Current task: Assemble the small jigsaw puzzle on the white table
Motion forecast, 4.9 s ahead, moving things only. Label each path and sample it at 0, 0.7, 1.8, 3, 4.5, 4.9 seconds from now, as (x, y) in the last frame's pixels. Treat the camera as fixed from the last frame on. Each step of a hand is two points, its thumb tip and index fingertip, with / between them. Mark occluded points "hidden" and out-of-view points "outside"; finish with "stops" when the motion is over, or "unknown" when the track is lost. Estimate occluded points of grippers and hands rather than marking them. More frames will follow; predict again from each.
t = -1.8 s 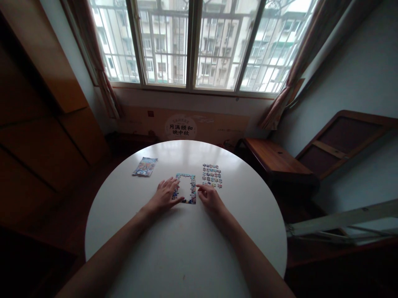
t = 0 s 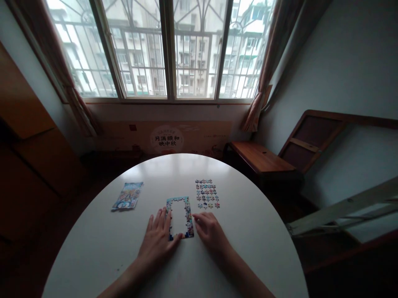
left hand: (179, 235)/(171, 213) (178, 236)/(170, 214) (181, 236)/(169, 210) (172, 237)/(170, 213) (167, 236)/(166, 216) (169, 236)/(169, 215)

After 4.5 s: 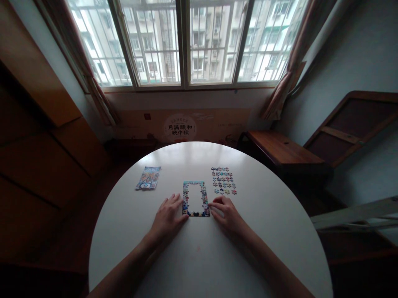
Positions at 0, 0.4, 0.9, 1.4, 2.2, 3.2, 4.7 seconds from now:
right hand: (211, 211)/(207, 205) (211, 211)/(207, 204) (211, 211)/(207, 205) (214, 208)/(209, 202) (221, 203)/(222, 193) stops

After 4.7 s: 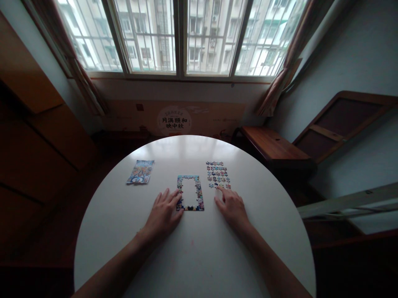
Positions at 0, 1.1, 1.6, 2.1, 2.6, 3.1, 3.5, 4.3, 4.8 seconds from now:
small dark jigsaw piece: (216, 186) (216, 187) (216, 188) (215, 193) stops
right hand: (217, 197)/(217, 188) (217, 195)/(217, 187) (217, 195)/(216, 188) (218, 195)/(219, 195) (219, 196)/(218, 196) (217, 196)/(218, 197) (215, 196)/(211, 190) (216, 193)/(216, 195) (215, 192)/(216, 191)

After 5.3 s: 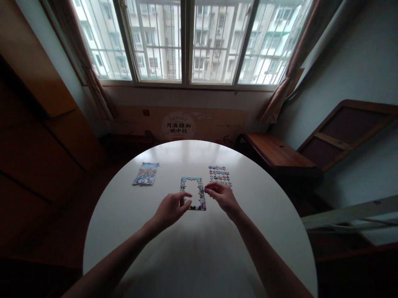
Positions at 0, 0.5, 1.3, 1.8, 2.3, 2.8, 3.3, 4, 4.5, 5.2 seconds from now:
small dark jigsaw piece: (205, 190) (200, 200) (196, 205) (196, 205) (196, 206) (196, 205) (196, 205) (196, 204) (197, 205) (193, 206)
left hand: (192, 202)/(193, 199) (189, 209)/(193, 206) (190, 214)/(194, 203) (190, 215)/(195, 205) (190, 214)/(194, 206) (190, 215)/(194, 206) (190, 215)/(194, 206) (190, 215)/(195, 207) (190, 215)/(194, 206) (194, 209)/(194, 206)
right hand: (206, 191)/(206, 190) (203, 200)/(203, 200) (202, 203)/(200, 204) (202, 203)/(199, 204) (201, 203)/(198, 202) (201, 204)/(198, 200) (198, 208)/(197, 201) (198, 208)/(198, 202) (202, 205)/(200, 206) (195, 208)/(193, 198)

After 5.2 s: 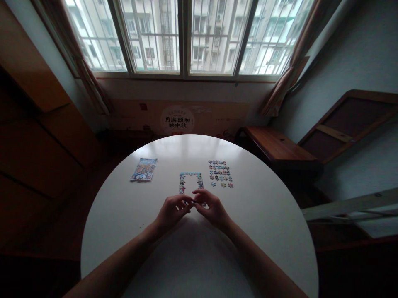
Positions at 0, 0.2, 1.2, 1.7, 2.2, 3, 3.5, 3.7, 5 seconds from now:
left hand: (193, 205)/(194, 202) (193, 202)/(192, 196) (180, 194)/(175, 197) (181, 200)/(176, 200) (181, 200)/(176, 200) (184, 204)/(187, 202) (184, 204)/(186, 204) (184, 204)/(186, 204) (186, 206)/(190, 204)
right hand: (195, 204)/(193, 194) (195, 201)/(195, 193) (193, 195)/(193, 196) (191, 199)/(190, 198) (192, 199)/(190, 196) (199, 199)/(193, 197) (197, 204)/(188, 201) (201, 198)/(193, 195) (204, 196)/(202, 193)

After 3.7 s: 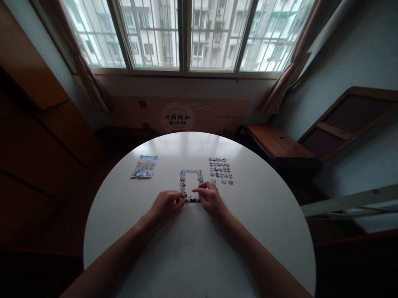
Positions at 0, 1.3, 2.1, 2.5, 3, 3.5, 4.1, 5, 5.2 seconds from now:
right hand: (201, 194)/(193, 192) (204, 192)/(202, 190) stops

